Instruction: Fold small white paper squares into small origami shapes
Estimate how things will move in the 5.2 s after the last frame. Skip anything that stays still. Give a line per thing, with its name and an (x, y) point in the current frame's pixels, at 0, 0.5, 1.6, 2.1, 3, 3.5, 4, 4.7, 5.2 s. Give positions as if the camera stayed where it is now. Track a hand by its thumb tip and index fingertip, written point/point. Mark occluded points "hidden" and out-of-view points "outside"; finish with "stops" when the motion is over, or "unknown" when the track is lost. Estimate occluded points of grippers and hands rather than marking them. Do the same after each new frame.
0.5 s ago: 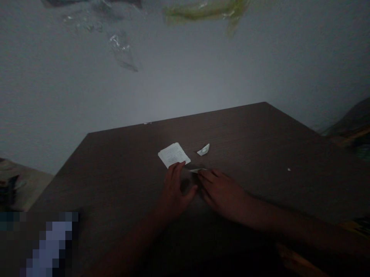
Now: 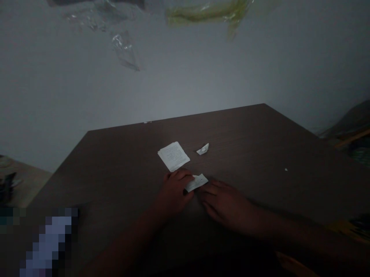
left hand: (187, 191)/(196, 182) (189, 192)/(195, 188) (189, 185)/(190, 188) (189, 180)/(190, 182) (184, 180)/(190, 179) (187, 185)/(193, 185) stops
right hand: (203, 206)/(193, 205) (201, 191)/(195, 189) (200, 179)/(198, 182) (200, 186)/(192, 187) (198, 194)/(187, 185) (197, 198)/(186, 188) (198, 202)/(187, 190) (199, 203)/(187, 187) (199, 202)/(188, 192)

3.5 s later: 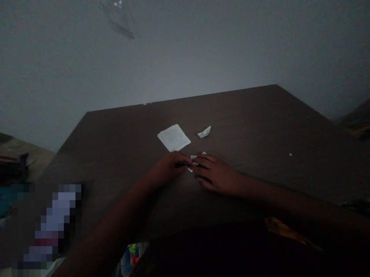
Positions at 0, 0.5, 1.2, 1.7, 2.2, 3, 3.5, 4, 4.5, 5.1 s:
partly folded white paper: (194, 162) (194, 162) (195, 162) (194, 162) (195, 161) (197, 156) (197, 153) (195, 154) stops
left hand: (186, 167)/(192, 167) (185, 166)/(192, 167) (186, 165)/(192, 166) (185, 166)/(191, 166) (189, 168)/(193, 167) (185, 163)/(195, 161) stops
right hand: (196, 179)/(185, 169) (196, 182)/(187, 172) (197, 183)/(187, 169) (198, 183)/(187, 174) (197, 182)/(187, 173) (204, 157)/(196, 155) (203, 153)/(200, 154) (200, 162)/(195, 164) (202, 170)/(193, 167) (206, 172)/(195, 164)

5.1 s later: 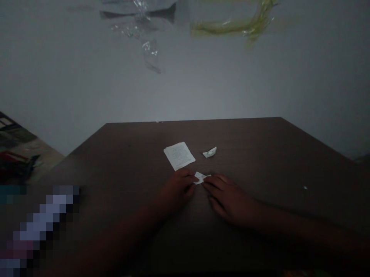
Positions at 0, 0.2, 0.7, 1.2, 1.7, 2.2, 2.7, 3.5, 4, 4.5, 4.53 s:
left hand: (192, 186)/(200, 183) (190, 188)/(199, 185) (189, 189)/(198, 185) (187, 185)/(195, 186) (192, 183)/(196, 187) (191, 183)/(197, 184) (193, 185)/(197, 186) (194, 188)/(201, 184) (198, 185)/(203, 183) stops
right hand: (210, 196)/(198, 185) (208, 198)/(197, 188) (203, 203)/(193, 188) (204, 204)/(193, 191) (203, 205)/(192, 190) (208, 199)/(199, 183) (211, 183)/(201, 175) (210, 184)/(206, 183) stops

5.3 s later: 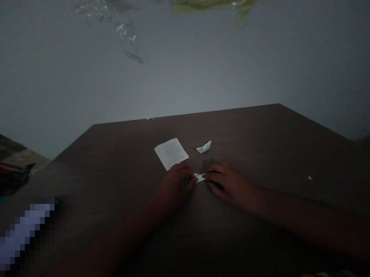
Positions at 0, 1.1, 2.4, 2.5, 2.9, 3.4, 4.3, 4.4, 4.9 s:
partly folded white paper: (199, 178) (199, 178) (196, 179) (196, 180) (200, 186) stops
left hand: (192, 179)/(194, 183) (192, 179)/(193, 183) (190, 182)/(197, 178) (190, 184)/(197, 178) (195, 193)/(203, 183) stops
right hand: (207, 182)/(200, 182) (208, 189)/(201, 179) (205, 193)/(199, 176) (205, 190)/(199, 174) (205, 177)/(200, 176) (204, 179)/(199, 175) (204, 175)/(202, 173) (204, 172)/(203, 172) (204, 172)/(207, 171)

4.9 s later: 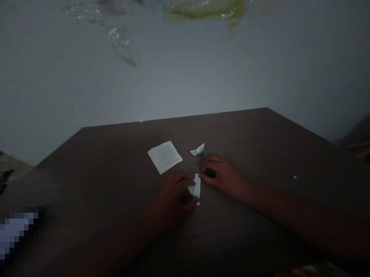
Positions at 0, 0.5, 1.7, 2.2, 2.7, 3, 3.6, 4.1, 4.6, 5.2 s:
partly folded white paper: (196, 189) (195, 188) (197, 188) (197, 188) (197, 188) (200, 193) (202, 196) stops
left hand: (191, 199)/(197, 186) (191, 199)/(198, 187) (190, 199)/(199, 190) (190, 199)/(201, 186) (189, 199)/(200, 184) (193, 204)/(203, 190) (195, 207)/(207, 195) (194, 207)/(206, 193) stops
right hand: (199, 175)/(201, 174) (199, 171)/(206, 173) (200, 197)/(204, 204) (200, 202)/(204, 208) (199, 180)/(200, 178) (202, 200)/(199, 181) (204, 208)/(201, 190) (206, 189)/(206, 174) (207, 206)/(205, 188) (206, 179)/(209, 167)

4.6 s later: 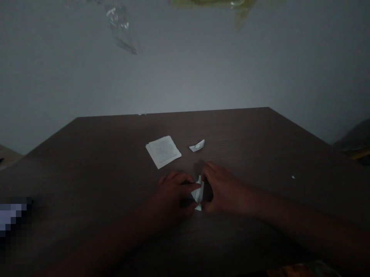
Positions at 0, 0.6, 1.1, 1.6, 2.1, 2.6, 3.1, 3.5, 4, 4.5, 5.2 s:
partly folded white paper: (198, 193) (198, 192) (198, 193) (200, 192) (198, 193) (198, 192) (196, 190) (196, 189) (194, 183) stops
left hand: (189, 204)/(201, 191) (187, 202)/(201, 189) (191, 205)/(202, 189) (196, 206)/(202, 190) (192, 205)/(202, 190) (191, 203)/(200, 188) (187, 199)/(199, 186) (183, 190)/(193, 183) (186, 194)/(190, 187) (181, 191)/(185, 188) (182, 190)/(183, 188)
right hand: (202, 203)/(201, 185) (203, 177)/(206, 165) (204, 193)/(206, 179) (203, 205)/(205, 192) (202, 204)/(204, 189) (202, 176)/(207, 167) (200, 178)/(197, 171) (200, 193)/(200, 185) (199, 188)/(201, 186) (198, 185)/(201, 186) (197, 184)/(201, 187)

